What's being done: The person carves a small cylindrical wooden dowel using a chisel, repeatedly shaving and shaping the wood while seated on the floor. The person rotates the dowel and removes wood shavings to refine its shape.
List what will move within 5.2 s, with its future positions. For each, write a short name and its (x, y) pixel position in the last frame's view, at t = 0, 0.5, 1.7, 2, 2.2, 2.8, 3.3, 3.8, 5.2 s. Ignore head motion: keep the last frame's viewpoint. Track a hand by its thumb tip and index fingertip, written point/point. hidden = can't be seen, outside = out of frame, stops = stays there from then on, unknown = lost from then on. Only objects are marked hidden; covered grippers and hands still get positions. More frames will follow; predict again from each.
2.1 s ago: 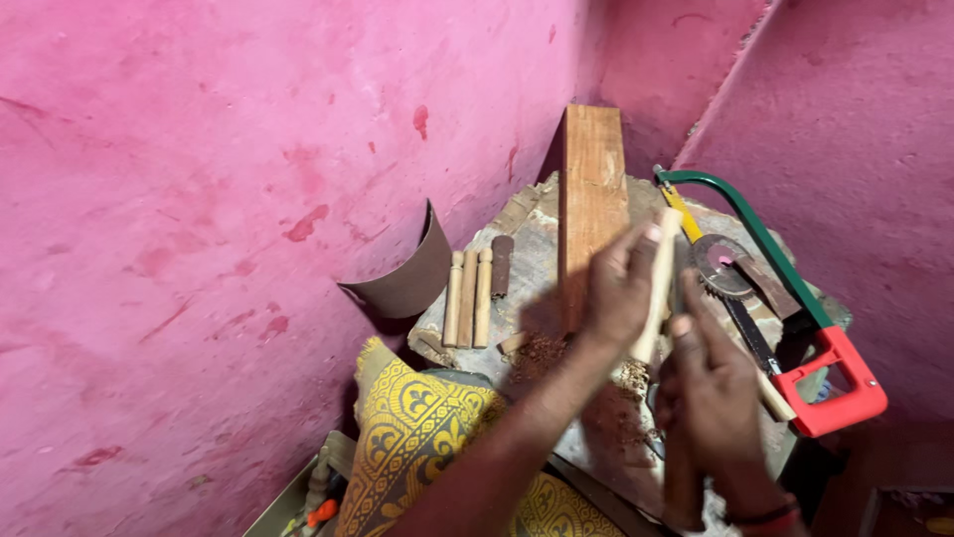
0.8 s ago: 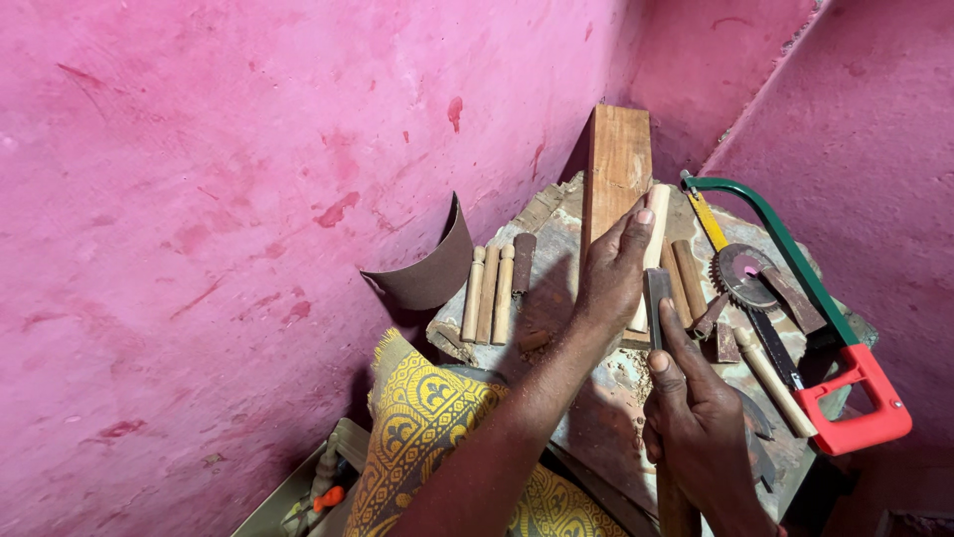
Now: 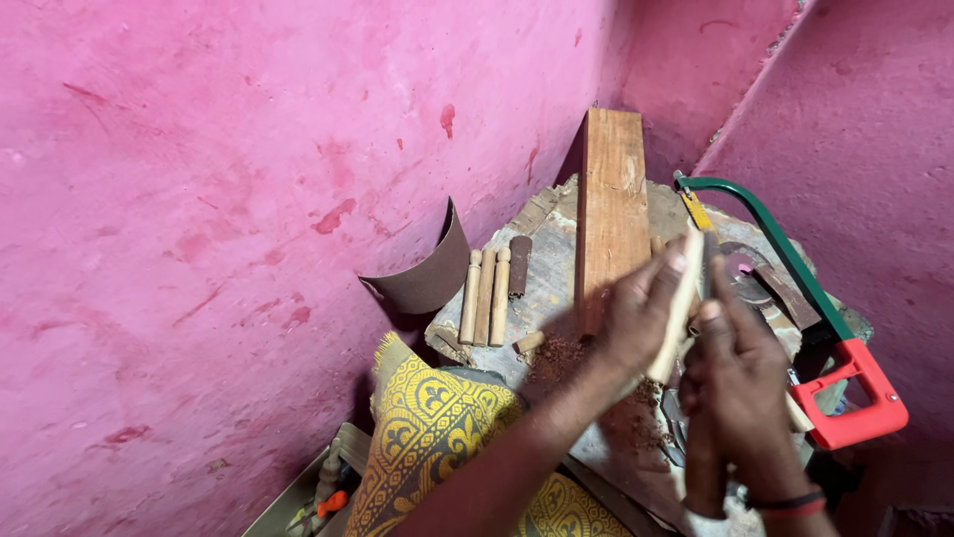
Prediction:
pale wooden dowel: (678, 306) (676, 282) (669, 298) (674, 297) (691, 305) (689, 311) (684, 309) (690, 308) (649, 285)
chisel with wooden handle: (708, 376) (695, 385) (690, 390) (691, 397) (714, 381) (715, 376) (698, 382) (705, 378) (672, 396)
left hand: (674, 257)/(687, 236) (664, 236)/(679, 214) (670, 254)/(675, 230) (669, 253)/(679, 230) (690, 258)/(704, 244) (690, 259)/(712, 243) (687, 262)/(697, 246) (691, 254)/(698, 236) (638, 249)/(646, 234)
right hand: (707, 311)/(714, 263) (692, 333)/(702, 286) (685, 337)/(695, 289) (683, 342)/(693, 293) (712, 317)/(727, 284) (721, 308)/(731, 265) (701, 321)/(710, 276) (707, 318)/(711, 274) (662, 347)/(664, 298)

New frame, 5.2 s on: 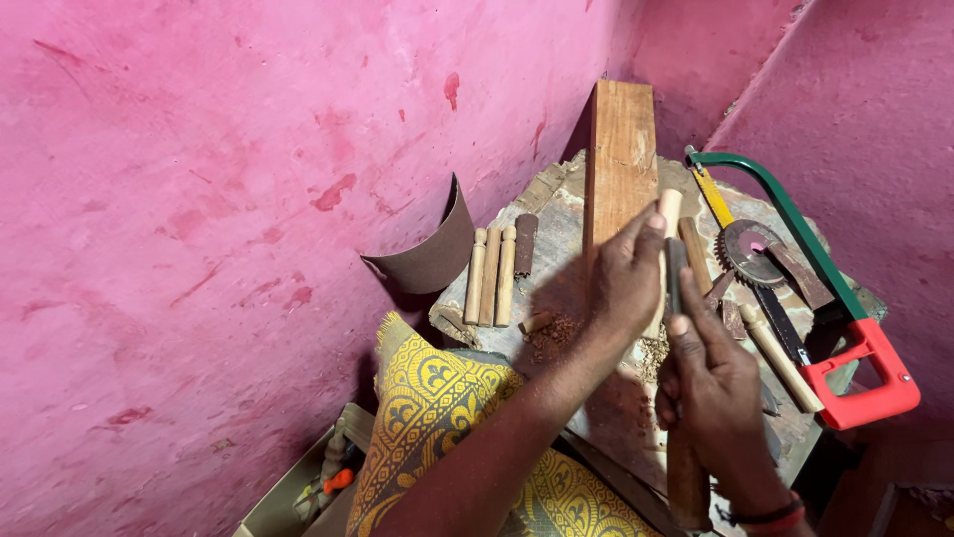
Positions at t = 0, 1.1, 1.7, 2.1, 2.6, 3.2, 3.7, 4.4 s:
pale wooden dowel: (660, 264) (687, 282) (665, 261) (692, 276) (680, 285) (665, 262) (687, 281) (710, 307)
chisel with wooden handle: (683, 379) (715, 357) (685, 391) (715, 371) (704, 362) (683, 385) (709, 371) (747, 341)
left hand: (650, 227)/(658, 212) (685, 238)/(693, 224) (663, 218)/(675, 203) (685, 235)/(696, 220) (677, 243)/(689, 223) (668, 206)/(683, 192) (684, 230)/(698, 213) (728, 252)/(734, 232)
right hand: (674, 328)/(677, 278) (716, 296)/(725, 252) (677, 340)/(683, 295) (718, 312)/(724, 275) (702, 300)/(720, 264) (678, 332)/(683, 282) (708, 314)/(712, 265) (758, 278)/(766, 234)

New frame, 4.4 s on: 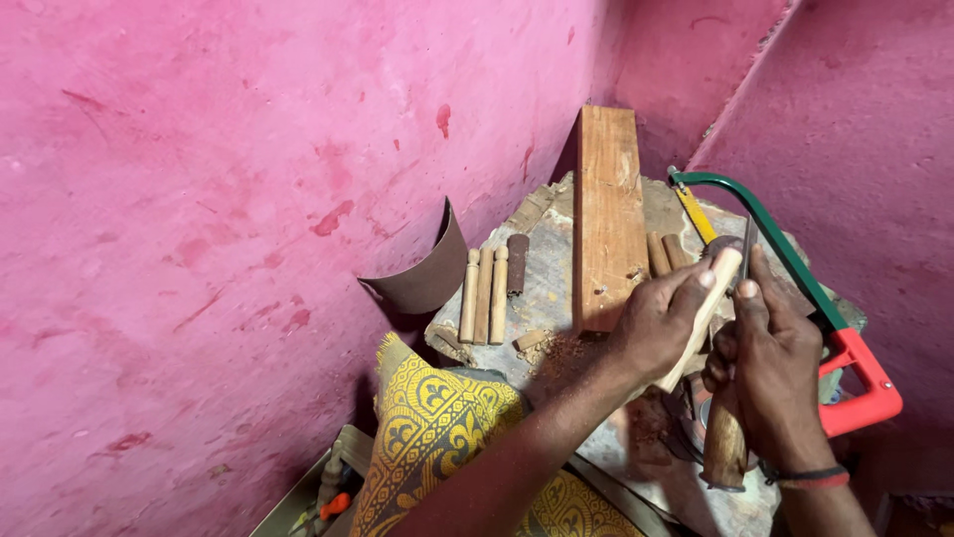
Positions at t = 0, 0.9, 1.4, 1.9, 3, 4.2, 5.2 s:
pale wooden dowel: (699, 319) (664, 293) (679, 303) (675, 298) (683, 250) (726, 277) (747, 301)
chisel with wooden handle: (735, 352) (686, 385) (702, 377) (691, 389) (744, 380) (794, 366) (808, 371)
left hand: (713, 267)/(718, 247) (662, 237)/(679, 224) (673, 251)/(688, 239) (671, 243)/(693, 240) (702, 264)/(694, 227) (663, 253)/(664, 263) (734, 326)/(749, 295)
right hand: (742, 291)/(749, 249) (678, 332)/(684, 286) (702, 320)/(708, 277) (688, 335)/(693, 288) (734, 337)/(783, 284) (809, 331)/(832, 282) (857, 331)/(905, 289)

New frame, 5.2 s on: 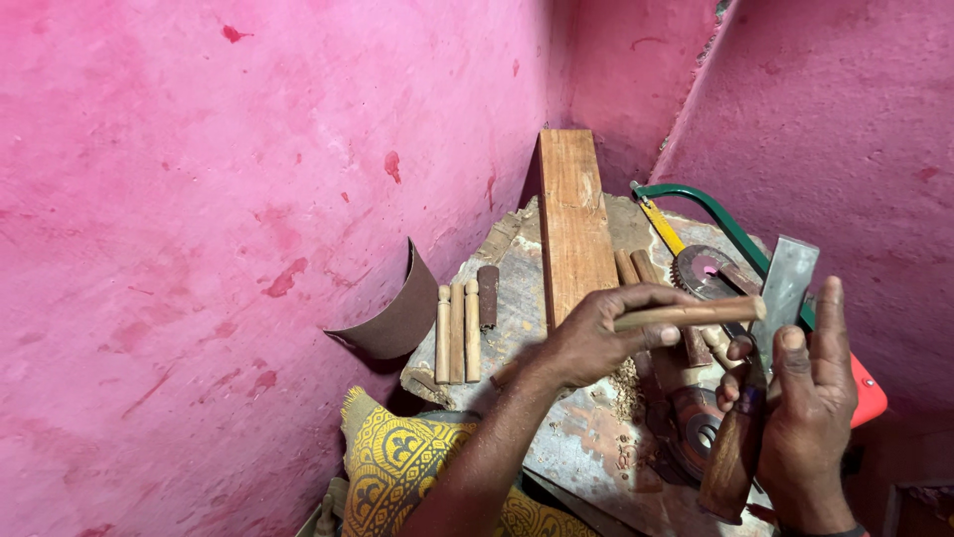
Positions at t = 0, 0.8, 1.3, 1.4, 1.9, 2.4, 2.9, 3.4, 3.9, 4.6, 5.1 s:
pale wooden dowel: (689, 313) (646, 278) (624, 279) (618, 277) (604, 276) (614, 292) (654, 328) (617, 302) (618, 308) (573, 277) (581, 280)
chisel with wooden handle: (756, 377) (742, 382) (724, 391) (715, 399) (634, 426) (641, 432) (698, 393) (645, 425) (684, 409) (703, 402) (730, 399)
left hand: (679, 340)/(692, 307) (650, 293)/(657, 262) (620, 260)/(632, 275) (620, 260)/(627, 268) (591, 247)/(614, 235) (599, 262)/(614, 246) (643, 290)/(658, 271) (603, 273)/(624, 269) (623, 283)/(621, 271) (573, 262)/(573, 265) (565, 271)/(584, 269)
right hand: (791, 334)/(835, 284) (754, 340)/(795, 288) (718, 347)/(758, 290) (706, 353)/(740, 292) (613, 391)/(631, 325) (623, 385)/(637, 332) (704, 324)/(718, 282) (626, 372)/(641, 319) (675, 348)/(705, 300) (706, 345)/(734, 301) (739, 338)/(730, 335)

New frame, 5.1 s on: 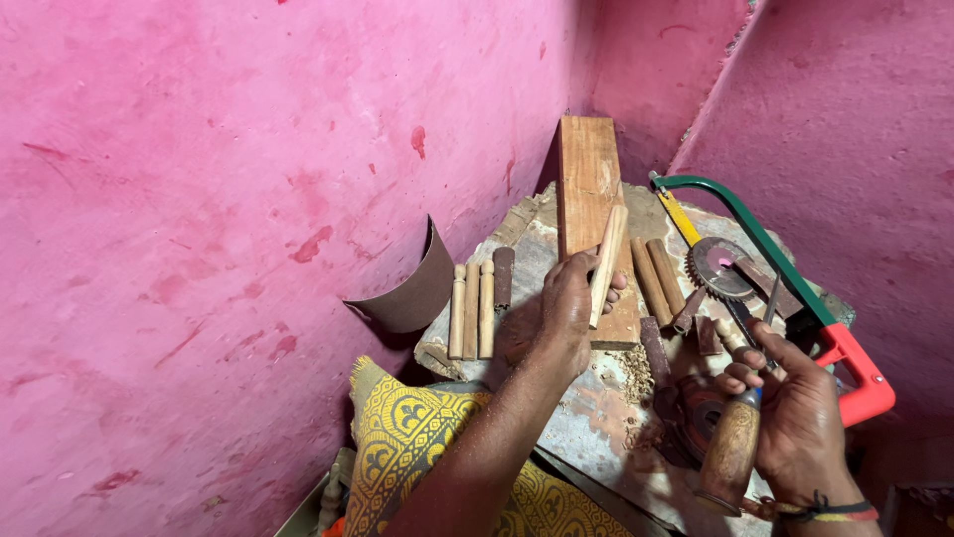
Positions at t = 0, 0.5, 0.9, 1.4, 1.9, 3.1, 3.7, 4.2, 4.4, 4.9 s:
pale wooden dowel: (607, 265) (606, 261) (605, 263) (588, 257) (596, 263) (601, 238) (585, 270) stops
chisel with wooden handle: (750, 391) (745, 395) (741, 391) (730, 399) (728, 401) stops
left hand: (591, 256)/(609, 255) (594, 248)/(615, 248) (605, 248)/(617, 251) (583, 244)/(587, 250) (602, 247)/(603, 248) (623, 246)/(566, 189) (596, 256)/(585, 248) (597, 259)/(566, 249) (598, 258)/(566, 248) (599, 254)/(579, 234)
right hand: (764, 331)/(754, 328) (771, 330)/(730, 324) (784, 321)/(727, 312) (761, 336)/(731, 335) (755, 338)/(726, 339) (743, 328)/(698, 333) stops

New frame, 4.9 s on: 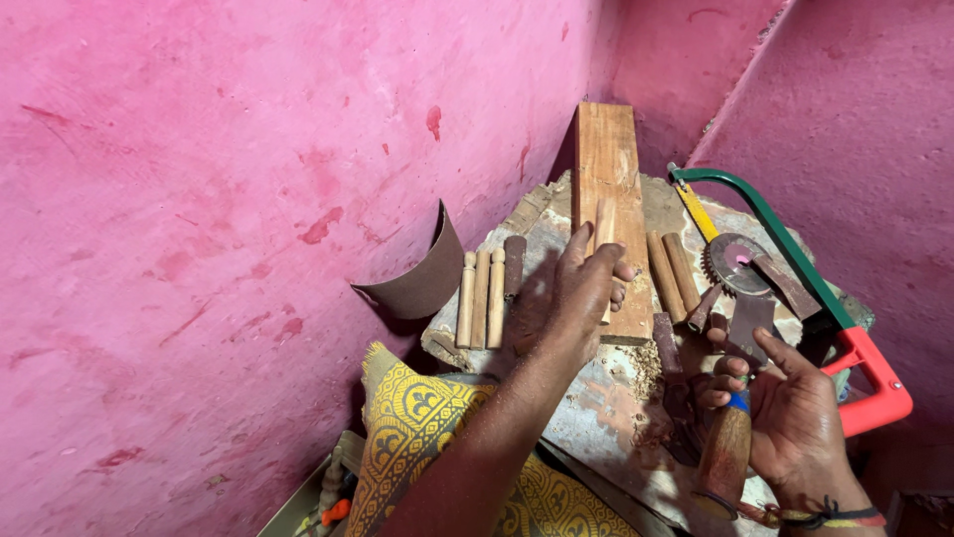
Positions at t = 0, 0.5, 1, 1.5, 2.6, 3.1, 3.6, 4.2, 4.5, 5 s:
pale wooden dowel: (604, 260) (612, 256) (612, 256) (612, 256) (633, 267) stops
left hand: (618, 246)/(596, 225) (628, 257)/(587, 231) (627, 254)/(591, 236) (628, 255)/(593, 233) (655, 276)/(608, 236) stops

